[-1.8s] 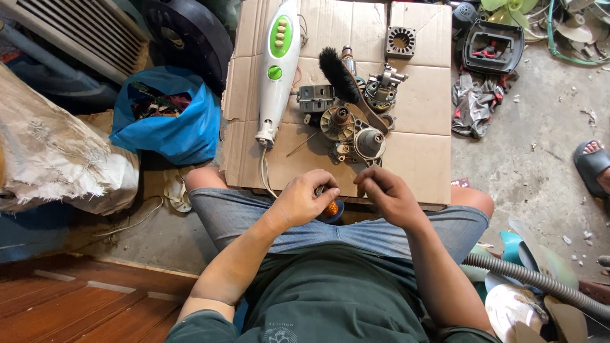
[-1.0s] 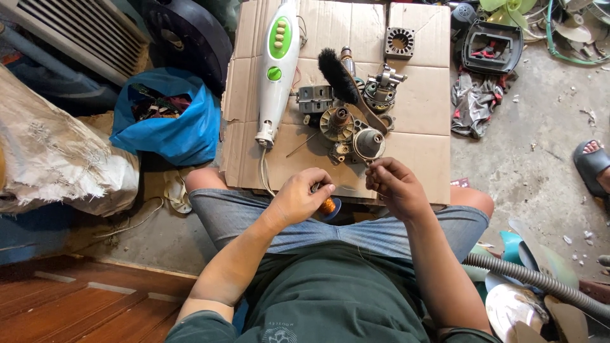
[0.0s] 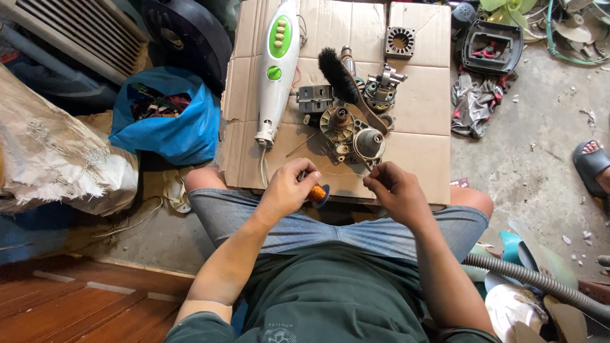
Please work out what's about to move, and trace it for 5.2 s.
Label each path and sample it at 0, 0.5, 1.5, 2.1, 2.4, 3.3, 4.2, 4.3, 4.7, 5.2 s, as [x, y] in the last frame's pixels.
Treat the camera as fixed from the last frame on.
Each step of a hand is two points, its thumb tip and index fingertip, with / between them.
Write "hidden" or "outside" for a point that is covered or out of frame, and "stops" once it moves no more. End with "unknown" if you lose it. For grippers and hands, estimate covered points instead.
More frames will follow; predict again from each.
blue spool of copper wire: [313, 191] [311, 188] [309, 193] [300, 182] [321, 196] [332, 200] [329, 190] [331, 193] [330, 202] [333, 204]
left hand: [319, 177]/[317, 179] [316, 173]/[317, 175] [315, 179]/[318, 178] [308, 166]/[311, 166] [328, 181]/[330, 181] [336, 181]/[336, 191] [340, 198]/[328, 182] [339, 203]/[338, 178] [336, 218]/[332, 208] [357, 205]/[335, 202]
right hand: [365, 184]/[372, 179] [368, 189]/[369, 177] [389, 172]/[386, 168] [393, 171]/[391, 157] [391, 174]/[397, 164] [353, 190]/[348, 191] [347, 201]/[347, 201] [346, 201]/[344, 202] [348, 197]/[348, 197] [356, 190]/[351, 185]

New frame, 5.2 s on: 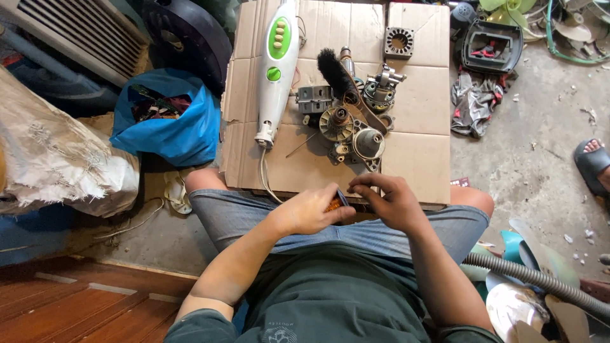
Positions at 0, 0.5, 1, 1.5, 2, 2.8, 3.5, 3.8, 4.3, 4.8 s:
blue spool of copper wire: [333, 204] [334, 203] [332, 199] [327, 197] [325, 195] [321, 192] [320, 193] [318, 193] [315, 192] [334, 213]
left hand: [356, 205]/[334, 202] [338, 188]/[351, 193] [337, 182]/[349, 187] [331, 180]/[342, 184] [328, 179]/[338, 184] [322, 172]/[334, 176] [321, 174]/[331, 178] [319, 174]/[330, 177] [318, 174]/[330, 176] [340, 198]/[346, 209]
right hand: [355, 190]/[350, 185] [363, 184]/[361, 180] [371, 194]/[372, 191] [356, 218]/[360, 215] [369, 191]/[369, 187] [361, 207]/[362, 196] [404, 177]/[386, 162] [412, 162]/[372, 163] [382, 167]/[373, 190] [388, 186]/[401, 144]

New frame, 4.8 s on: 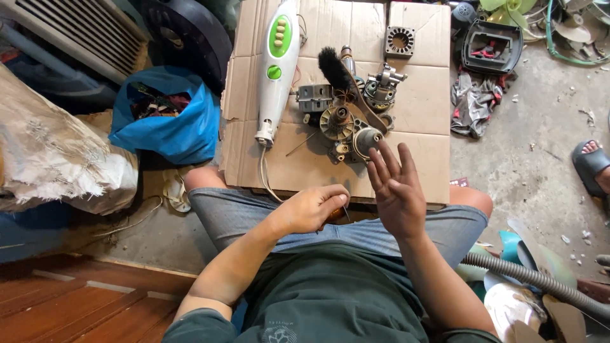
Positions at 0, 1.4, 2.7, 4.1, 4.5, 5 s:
blue spool of copper wire: [334, 212] [336, 198] [329, 172] [323, 186] [310, 144] [303, 120]
left hand: [341, 197]/[346, 208] [337, 209]/[339, 188] [331, 175]/[316, 165] [327, 175]/[323, 173] [302, 123]/[308, 127] [298, 110]/[291, 118]
right hand: [388, 184]/[402, 142] [351, 211]/[356, 216] [345, 199]/[343, 198] [336, 161]/[332, 162] [344, 106]/[333, 107] [359, 171]/[349, 170]

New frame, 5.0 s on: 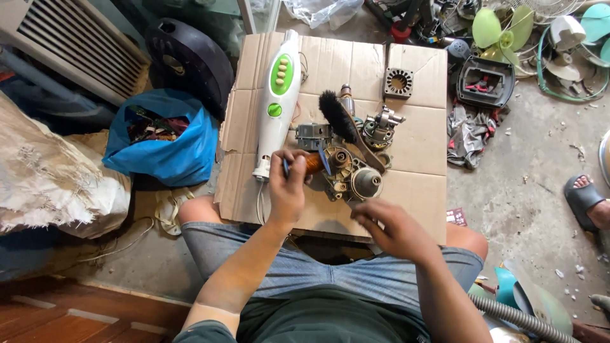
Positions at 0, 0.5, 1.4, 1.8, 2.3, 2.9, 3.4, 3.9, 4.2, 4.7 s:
blue spool of copper wire: [307, 164] [331, 207] [350, 249] [341, 244] [322, 206] [302, 186] [322, 200] [327, 201] stops
left hand: [302, 155]/[295, 161] [328, 201]/[317, 206] [360, 244]/[346, 237] [343, 245]/[339, 225] [315, 199]/[306, 201] [299, 182]/[286, 186] [312, 193]/[307, 197] [315, 196]/[311, 200] [315, 194]/[316, 200] [320, 194]/[322, 199]
right hand: [362, 218]/[352, 216] [351, 246]/[359, 225] [360, 244]/[360, 243] [361, 235]/[354, 237] [360, 243]/[361, 213] [392, 239]/[381, 220] [355, 237]/[354, 223] [344, 236]/[346, 222] [346, 230]/[345, 225] [341, 234]/[341, 229]

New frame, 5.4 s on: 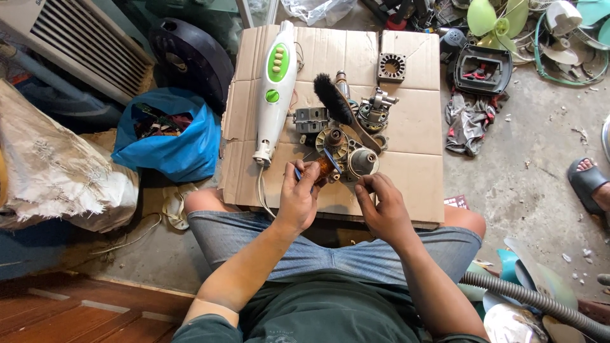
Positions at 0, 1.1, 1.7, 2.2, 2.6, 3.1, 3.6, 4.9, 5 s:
blue spool of copper wire: [318, 168] [328, 174] [332, 178] [330, 177] [331, 176] [333, 177] [331, 177] [338, 186] [339, 186]
left hand: [317, 161]/[304, 167] [324, 167]/[313, 174] [333, 169]/[320, 176] [326, 169]/[316, 174] [327, 170]/[317, 174] [331, 171]/[320, 175] [330, 173]/[314, 177] [345, 190]/[323, 192] [345, 190]/[323, 192]
right hand: [356, 185]/[357, 188] [353, 188]/[351, 182] [356, 187]/[351, 187] [361, 183]/[358, 176] [370, 189]/[361, 187] [355, 192]/[353, 197] stops

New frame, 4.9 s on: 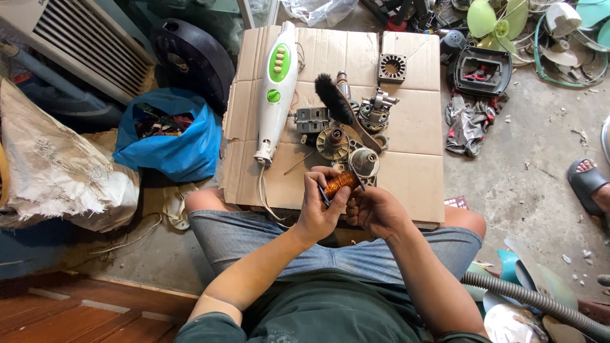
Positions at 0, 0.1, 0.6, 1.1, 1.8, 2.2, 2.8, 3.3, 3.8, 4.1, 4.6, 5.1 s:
blue spool of copper wire: [340, 185] [341, 185] [333, 179] [326, 176] [332, 178] [330, 177] [333, 179] [334, 177] [332, 175] [332, 175] [342, 195] [336, 207]
left hand: [347, 189]/[325, 191] [347, 189]/[325, 191] [337, 175]/[321, 177] [325, 172]/[312, 177] [333, 179]/[316, 183] [334, 178]/[316, 182] [337, 179]/[318, 182] [332, 177]/[316, 181] [331, 171]/[318, 175] [329, 171]/[316, 174] [350, 198]/[342, 188] [335, 209]/[327, 195]
right hand: [358, 189]/[356, 195] [356, 190]/[356, 195] [350, 192]/[353, 185] [352, 195]/[353, 192] [351, 194]/[349, 194] [345, 194]/[347, 191] [351, 189]/[349, 189] [358, 187]/[353, 193] [352, 193]/[344, 195] [354, 191]/[352, 191] [359, 204]/[355, 202] [347, 206]/[346, 207]

